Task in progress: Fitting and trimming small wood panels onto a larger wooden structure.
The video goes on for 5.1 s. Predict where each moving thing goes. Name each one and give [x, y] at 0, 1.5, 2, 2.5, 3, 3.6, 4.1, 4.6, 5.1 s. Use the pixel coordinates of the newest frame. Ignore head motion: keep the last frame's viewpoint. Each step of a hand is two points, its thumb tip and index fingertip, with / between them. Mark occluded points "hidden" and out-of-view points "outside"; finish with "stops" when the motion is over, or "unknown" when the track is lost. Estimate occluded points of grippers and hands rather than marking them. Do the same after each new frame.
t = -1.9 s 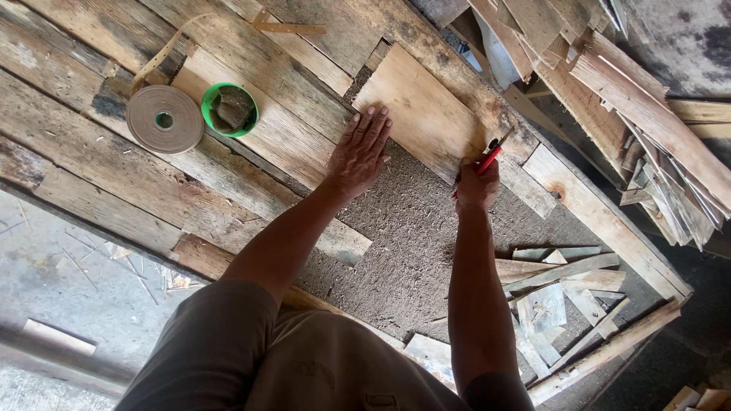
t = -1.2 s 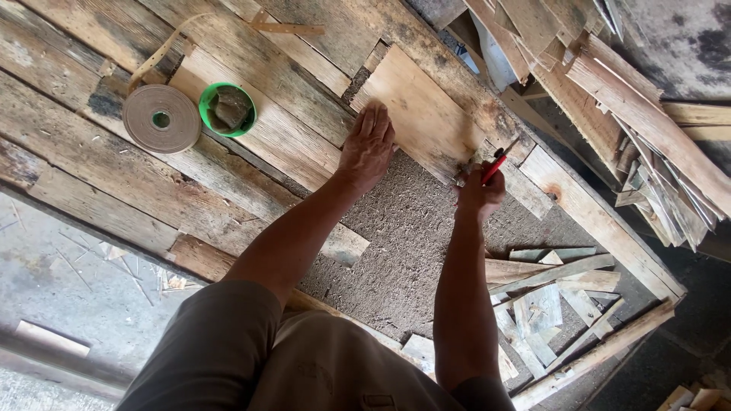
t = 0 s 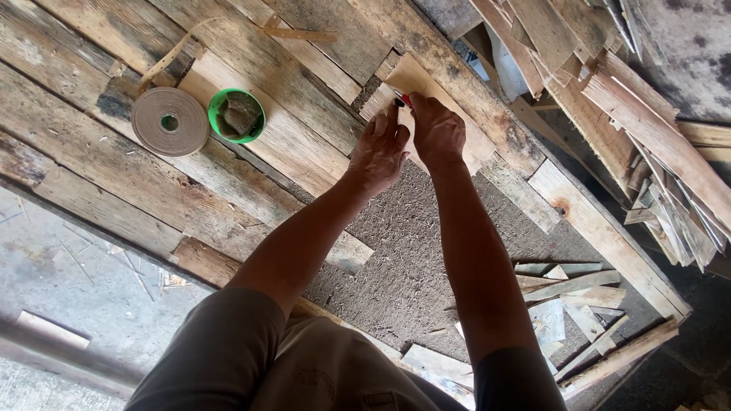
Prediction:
red utility knife: [407, 100] [438, 118] [471, 215] [464, 196] [463, 195] [461, 199] [454, 201] [449, 210] [443, 218]
wide pale wood panel: [426, 116] [423, 116] [431, 227] [440, 219] [441, 216] [445, 211] [445, 204] stops
left hand: [409, 151]/[394, 124] [410, 135]/[407, 133] [437, 202]/[432, 179] [410, 263]/[433, 223] [404, 258]/[437, 220] [410, 256]/[442, 215] [410, 250]/[441, 207] stops
right hand: [414, 109]/[413, 99] [445, 125]/[448, 111] [465, 228]/[482, 210] [463, 219]/[471, 191] [457, 222]/[471, 193] [456, 225]/[468, 197] [449, 230]/[462, 203] [444, 234]/[456, 211] [438, 241]/[449, 221]

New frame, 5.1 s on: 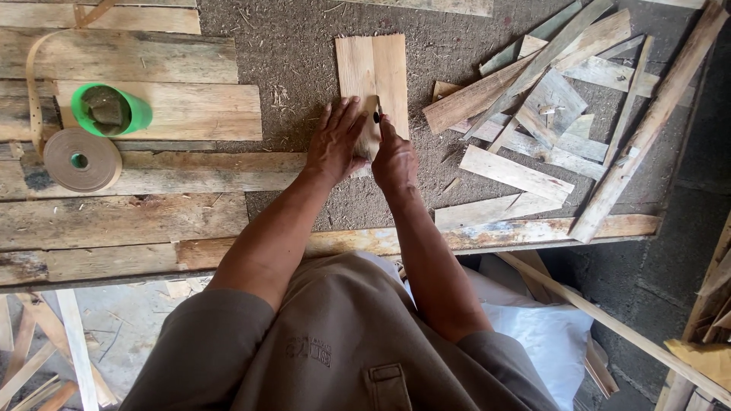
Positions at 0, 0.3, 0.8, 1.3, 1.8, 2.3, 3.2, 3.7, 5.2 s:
red utility knife: [379, 119] [379, 124] [381, 136] [382, 148] [381, 156] [383, 175] [437, 189] [421, 208] [421, 208]
wide pale wood panel: [365, 104] [364, 103] [366, 102] [365, 100] [364, 98] [364, 96] [364, 101] [369, 105] [294, 62]
narrow pale wood strip: hidden hidden hidden hidden hidden hidden [397, 98] [401, 101] [379, 152]
left hand: [370, 167]/[364, 109] [371, 168]/[363, 108] [370, 168]/[364, 106] [368, 164]/[364, 103] [352, 152]/[382, 111] [361, 153]/[381, 108] [356, 146]/[349, 130] [369, 146]/[352, 142] [284, 76]/[283, 78]
right hand: [388, 143]/[386, 118] [390, 151]/[385, 122] [391, 159]/[387, 134] [393, 170]/[388, 147] [393, 178]/[388, 154] [394, 195]/[389, 173] [420, 165]/[424, 160] [382, 151]/[394, 152] [372, 86]/[370, 77]

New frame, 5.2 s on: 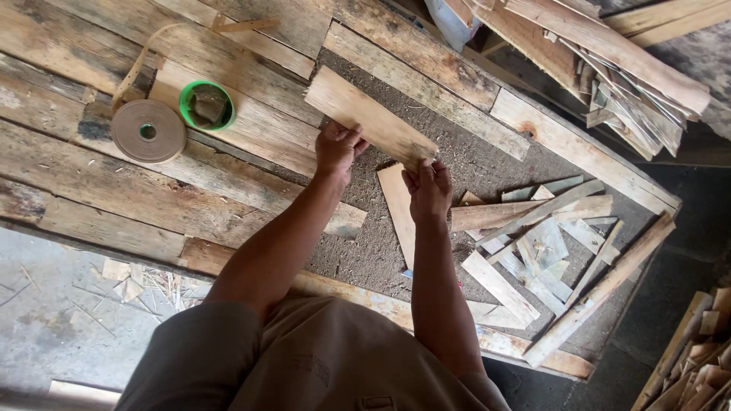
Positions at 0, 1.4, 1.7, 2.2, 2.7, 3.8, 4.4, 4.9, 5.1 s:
wide pale wood panel: [371, 118] [373, 91] stops
left hand: [360, 126]/[357, 127] [294, 94]/[317, 69] [291, 95]/[312, 69] [295, 95]/[313, 71] [292, 96]/[309, 69] [301, 97]/[307, 68] [308, 83]/[312, 73] [309, 83]/[326, 52] [305, 88]/[313, 64]
right hand: [425, 162]/[424, 154] [423, 119]/[427, 121] [417, 122]/[431, 120] [415, 121]/[430, 121] [414, 121]/[428, 122] [412, 120]/[427, 116] [406, 119]/[434, 112] stops

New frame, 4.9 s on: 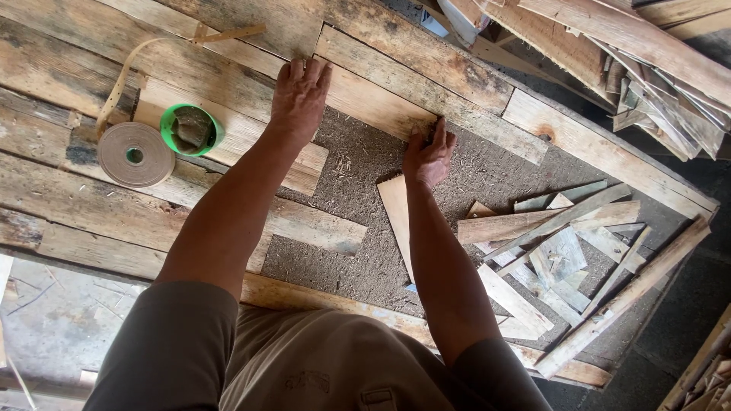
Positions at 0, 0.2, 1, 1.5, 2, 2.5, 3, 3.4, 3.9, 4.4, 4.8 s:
wide pale wood panel: [376, 103] [376, 102] [374, 100] [369, 99] [369, 95] [370, 95] [369, 92] [364, 87] stops
narrow pale wood strip: [397, 226] [397, 226] [397, 226] [397, 226] [409, 228] [426, 233] [502, 160] [497, 148] [490, 145] stops
left hand: [308, 94]/[327, 60] [304, 98]/[312, 72] [338, 106]/[323, 81] [390, 149]/[400, 127] [386, 142]/[397, 120] [372, 137]/[393, 126] [392, 137]/[410, 123] [390, 137]/[425, 124] [388, 146]/[422, 123] stops
right hand: [414, 129]/[445, 120] [414, 127]/[443, 117] [418, 129]/[436, 119] [423, 130]/[438, 120] [385, 245]/[423, 218] [406, 242]/[430, 220] [487, 169]/[500, 134] [492, 152]/[491, 124] [475, 153]/[486, 122] [470, 159]/[488, 141] [476, 174]/[489, 140]

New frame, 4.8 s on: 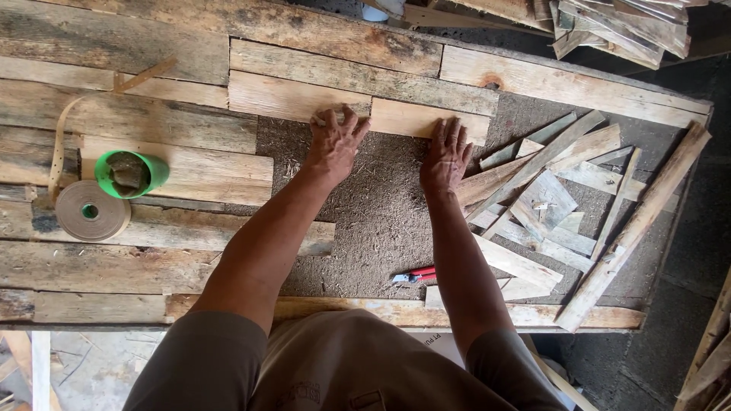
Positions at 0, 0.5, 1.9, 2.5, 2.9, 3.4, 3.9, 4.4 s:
left hand: [341, 149]/[366, 118] [337, 151]/[364, 120] [338, 143]/[366, 118] [340, 143]/[366, 119] [339, 147]/[365, 119] [333, 143]/[366, 117] [342, 150]/[362, 116] [332, 143]/[331, 118]
right hand: [441, 153]/[443, 116] [420, 140]/[445, 117] [419, 142]/[463, 118] [418, 142]/[461, 116] [418, 143]/[459, 117] [417, 144]/[459, 116] [419, 142]/[460, 115] [421, 136]/[427, 126]

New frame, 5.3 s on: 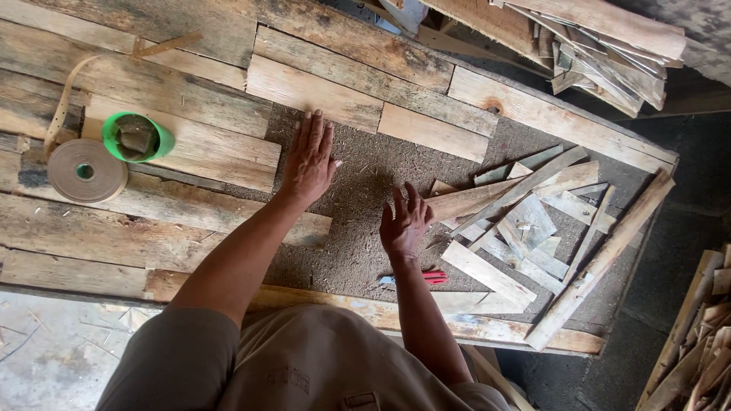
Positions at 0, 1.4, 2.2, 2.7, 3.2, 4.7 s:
narrow pale wood strip: [433, 132] [464, 134] [462, 132] [478, 157] [404, 268] [549, 264]
left hand: [338, 160]/[328, 120] [308, 293]/[296, 265] [308, 300]/[290, 274] [299, 301]/[277, 275] [298, 280]/[278, 255] [300, 283]/[294, 254]
right hand: [386, 201]/[397, 184] [456, 149]/[460, 117] [465, 137]/[457, 120] [482, 147]/[472, 141] [403, 249]/[396, 246] [559, 277]/[557, 269]

